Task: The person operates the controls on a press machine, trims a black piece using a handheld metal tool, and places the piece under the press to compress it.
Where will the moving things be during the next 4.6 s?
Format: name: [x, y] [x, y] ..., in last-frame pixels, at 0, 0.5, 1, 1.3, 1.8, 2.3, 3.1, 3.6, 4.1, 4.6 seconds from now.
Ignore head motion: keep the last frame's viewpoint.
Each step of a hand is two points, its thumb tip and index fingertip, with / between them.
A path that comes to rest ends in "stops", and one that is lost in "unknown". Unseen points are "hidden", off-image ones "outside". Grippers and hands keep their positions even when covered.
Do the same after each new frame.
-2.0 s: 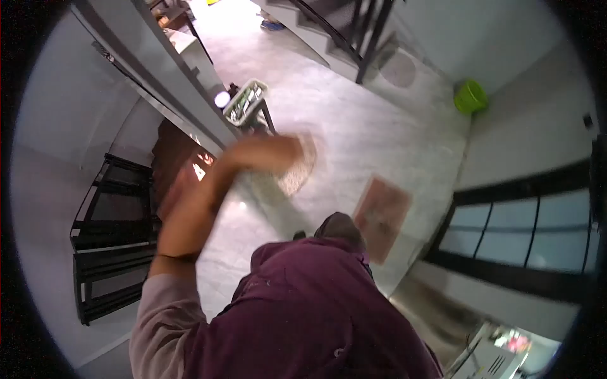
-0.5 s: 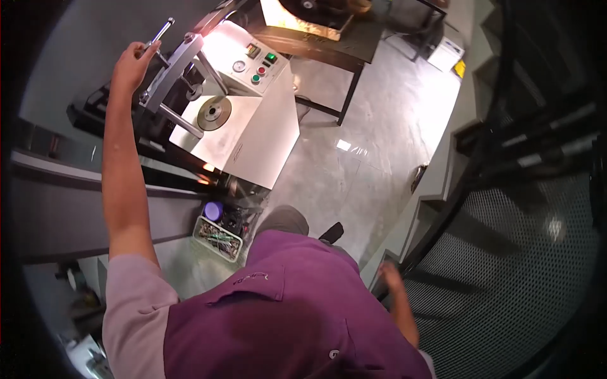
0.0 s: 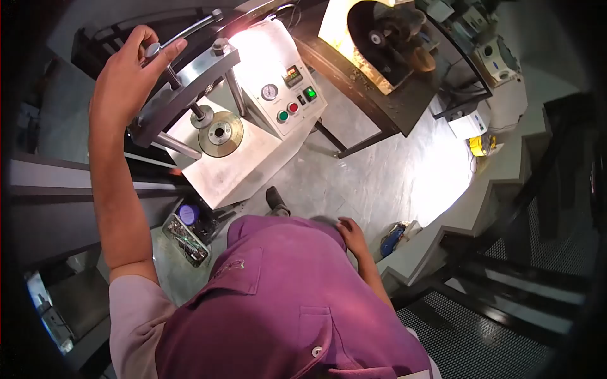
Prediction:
steel screw-press handle with black grip: [155, 52] [152, 53] [148, 60] [147, 60] [152, 65] [150, 62] [156, 84] [154, 68] [148, 64] [145, 63]
left hand: [179, 41]/[150, 48] [188, 35]/[162, 38] [171, 38]/[153, 52] [174, 29]/[150, 55] [176, 34]/[156, 52] [133, 55]/[127, 77] [122, 76]/[124, 99] [137, 74]/[137, 102] [147, 71]/[137, 103] [151, 65]/[135, 104]
right hand: [343, 221]/[341, 217] [320, 93]/[320, 88] [239, 38]/[246, 60] [236, 45]/[248, 66] [291, 24]/[278, 30] [316, 76]/[309, 83] [315, 78]/[307, 84] [315, 80]/[307, 83] [282, 118]/[307, 73] [283, 117]/[305, 72]

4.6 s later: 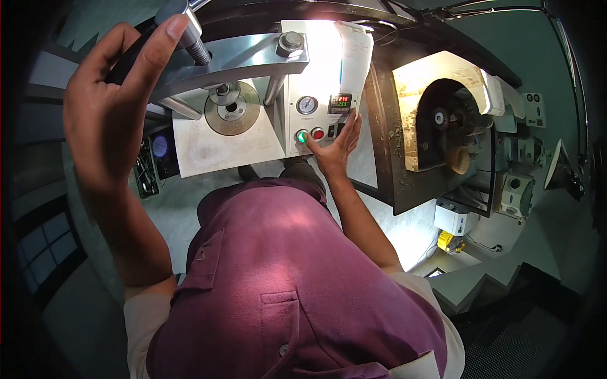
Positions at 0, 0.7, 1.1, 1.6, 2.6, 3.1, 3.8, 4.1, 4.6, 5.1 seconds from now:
steel screw-press handle with black grip: [175, 13] [175, 11] [176, 12] [176, 13] [178, 12] [178, 12] [182, 12] [182, 13] [194, 28] [205, 14]
right hand: [304, 135]/[357, 110] [334, 128]/[360, 114] [312, 155]/[366, 116] [313, 155]/[364, 117] [318, 154]/[359, 114] [330, 135]/[352, 116] [330, 136]/[351, 115] [330, 135]/[352, 115] [330, 136]/[352, 117] [324, 158]/[350, 131]

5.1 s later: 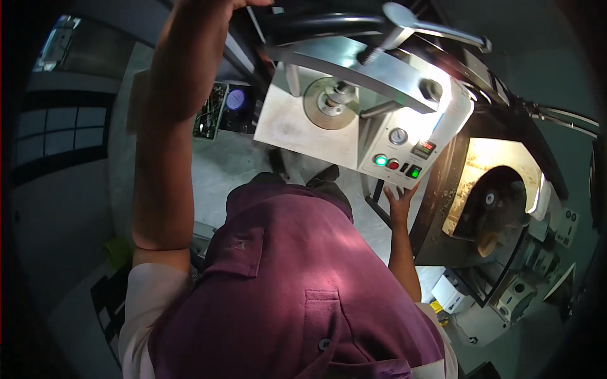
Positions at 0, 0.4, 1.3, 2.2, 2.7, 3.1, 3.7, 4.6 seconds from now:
slim metal hand tool: hidden hidden hidden [210, 114] [211, 127] [247, 173] [281, 218] [322, 156]
black cloth piece: hidden hidden hidden hidden hidden [228, 117] [210, 111] [223, 168]
left hand: outside [149, 102]/[152, 102] [172, 210]/[173, 215] [171, 201]/[173, 206] [177, 201]/[178, 206] [229, 136]/[227, 121] [215, 109]/[213, 105] [215, 178]/[218, 177]
right hand: [384, 187]/[416, 174] [294, 182]/[305, 178] [207, 119]/[213, 120] [211, 120]/[215, 114] [210, 124]/[214, 132] [248, 175]/[245, 177] [283, 215]/[278, 229] [324, 161]/[323, 152]

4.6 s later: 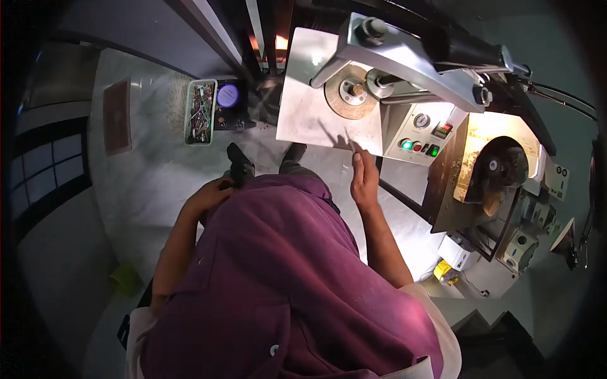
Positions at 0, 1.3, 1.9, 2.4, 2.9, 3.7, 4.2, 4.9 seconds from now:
slim metal hand tool: [354, 148] [362, 113] [358, 110] [332, 118] [321, 120] [325, 123] stops
black cloth piece: [237, 174] [238, 129] [265, 104] [307, 101] stops
small round brownish piece: [357, 91] [357, 91] [355, 92] [318, 102] [315, 104] [313, 103] stops
left hand: [232, 188]/[232, 186] [229, 121]/[232, 117] [266, 108]/[258, 88] [315, 108]/[305, 90] [311, 113]/[305, 90] [309, 110]/[311, 94] stops
right hand: [357, 153]/[353, 143] [364, 122]/[367, 115] [360, 114]/[362, 114] [333, 125]/[338, 122] [321, 132]/[328, 127] [324, 131]/[329, 126] [318, 132]/[326, 126] [324, 133]/[328, 128]

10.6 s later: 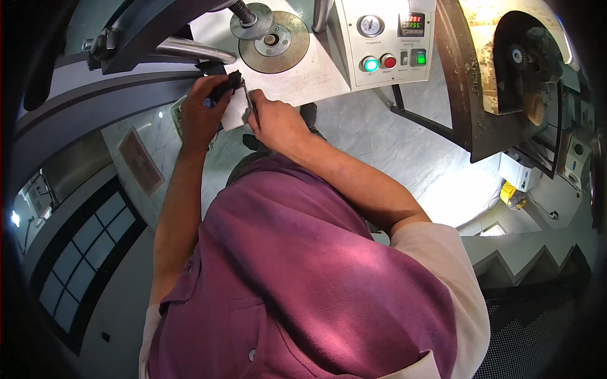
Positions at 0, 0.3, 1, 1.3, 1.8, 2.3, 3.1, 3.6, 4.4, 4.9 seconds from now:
black cloth piece: [223, 85] [221, 89] [220, 88] [219, 86] [217, 89] [206, 92] [216, 94] stops
small round brownish piece: [240, 82] [239, 83] [238, 83] [237, 85] [234, 88] [234, 90] [234, 92] stops
left hand: [229, 88]/[223, 75] [232, 92]/[224, 82] [229, 91]/[223, 80] [226, 93]/[223, 81] [224, 95]/[225, 80] [215, 94]/[206, 84] [221, 100]/[221, 84] [222, 98]/[216, 86] stops

